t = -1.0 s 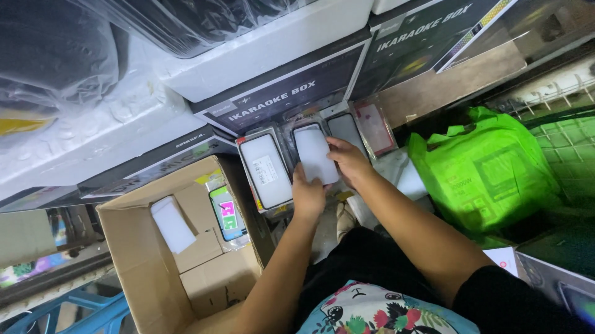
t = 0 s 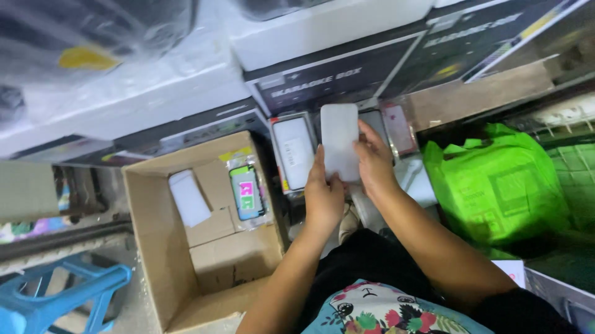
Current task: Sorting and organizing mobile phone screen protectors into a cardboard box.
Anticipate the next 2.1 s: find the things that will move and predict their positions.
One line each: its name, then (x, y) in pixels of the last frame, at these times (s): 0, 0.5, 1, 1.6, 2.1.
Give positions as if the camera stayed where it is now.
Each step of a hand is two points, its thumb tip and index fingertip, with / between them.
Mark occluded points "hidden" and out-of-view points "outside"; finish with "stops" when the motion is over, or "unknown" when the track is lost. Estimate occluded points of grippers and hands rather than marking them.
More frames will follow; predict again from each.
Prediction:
white screen protector stack: (340, 142) (186, 205) (170, 210) (174, 201) (158, 200)
left hand: (333, 177)/(319, 149) (208, 230)/(190, 210) (195, 233)/(189, 227) (200, 223)/(199, 219) (200, 227)/(204, 225)
right hand: (352, 144)/(352, 120) (215, 200)/(211, 182) (187, 207)/(188, 195) (194, 200)/(192, 191) (181, 210)/(179, 198)

